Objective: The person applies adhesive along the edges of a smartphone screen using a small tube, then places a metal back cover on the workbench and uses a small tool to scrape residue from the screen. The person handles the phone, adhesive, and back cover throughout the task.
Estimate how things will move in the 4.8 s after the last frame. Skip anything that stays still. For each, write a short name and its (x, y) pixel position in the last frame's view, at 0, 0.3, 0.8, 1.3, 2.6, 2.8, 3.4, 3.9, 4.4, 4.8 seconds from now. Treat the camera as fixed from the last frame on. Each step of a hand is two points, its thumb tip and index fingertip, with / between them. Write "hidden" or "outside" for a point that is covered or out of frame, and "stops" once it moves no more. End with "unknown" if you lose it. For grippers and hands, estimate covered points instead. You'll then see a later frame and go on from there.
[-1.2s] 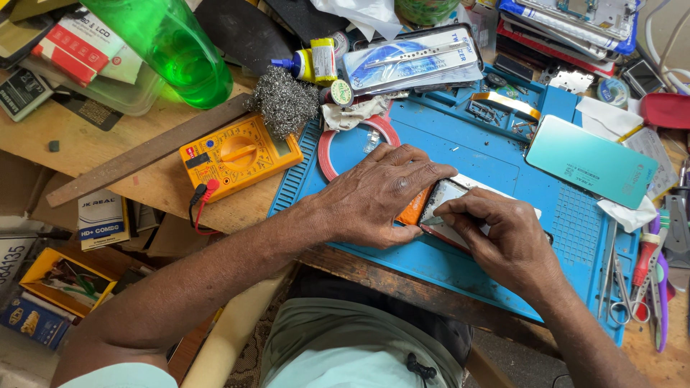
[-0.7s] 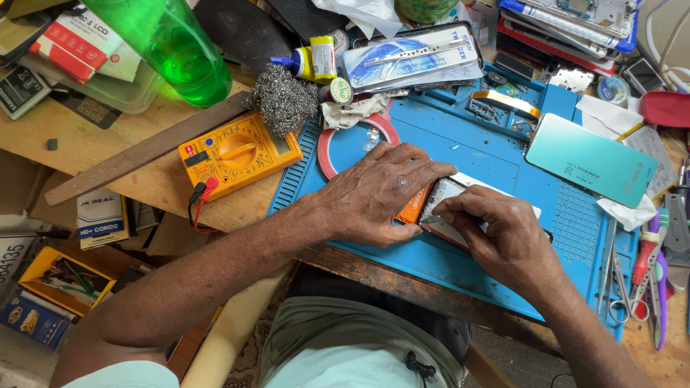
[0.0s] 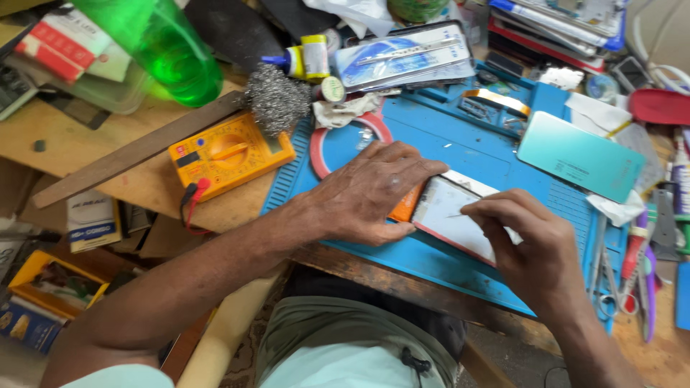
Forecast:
small metal scraper blade: (454, 216) (557, 249) (554, 266) (543, 262) (568, 295) (603, 319) (620, 344) (635, 364) (600, 367) (588, 306)
left hand: (407, 231)/(440, 165) (409, 236)/(446, 162) (499, 268)/(501, 246) (492, 267)/(494, 245) (497, 234)/(520, 213) (507, 243)/(539, 221) (457, 267)/(482, 245) (584, 346)/(603, 327) (531, 322)/(507, 312) (478, 260)/(450, 246)
right hand: (477, 217)/(468, 206) (572, 259)/(577, 249) (565, 279)/(571, 263) (557, 273)/(558, 257) (584, 308)/(597, 295) (614, 335)/(630, 331) outside (647, 387)/(659, 382) (611, 376)/(623, 380) (595, 315)/(601, 304)

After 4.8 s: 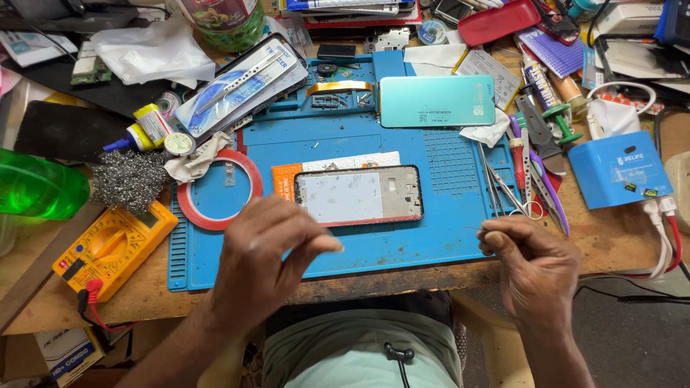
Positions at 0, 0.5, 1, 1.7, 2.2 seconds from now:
small metal scraper blade: (481, 230) (458, 214) (452, 211) (449, 212) (462, 217)
crumpled off-white cloth: (197, 161) (197, 161) (197, 161) (218, 219) hidden
left hand: (336, 245)/(313, 242) (233, 159)/(287, 178) (176, 184)/(169, 151) (191, 216)/(162, 224) (299, 196)/(260, 204)
right hand: (488, 235)/(490, 223) (474, 215)/(477, 217) (451, 197)/(453, 200) (458, 222)/(460, 210) (472, 220)/(478, 222)

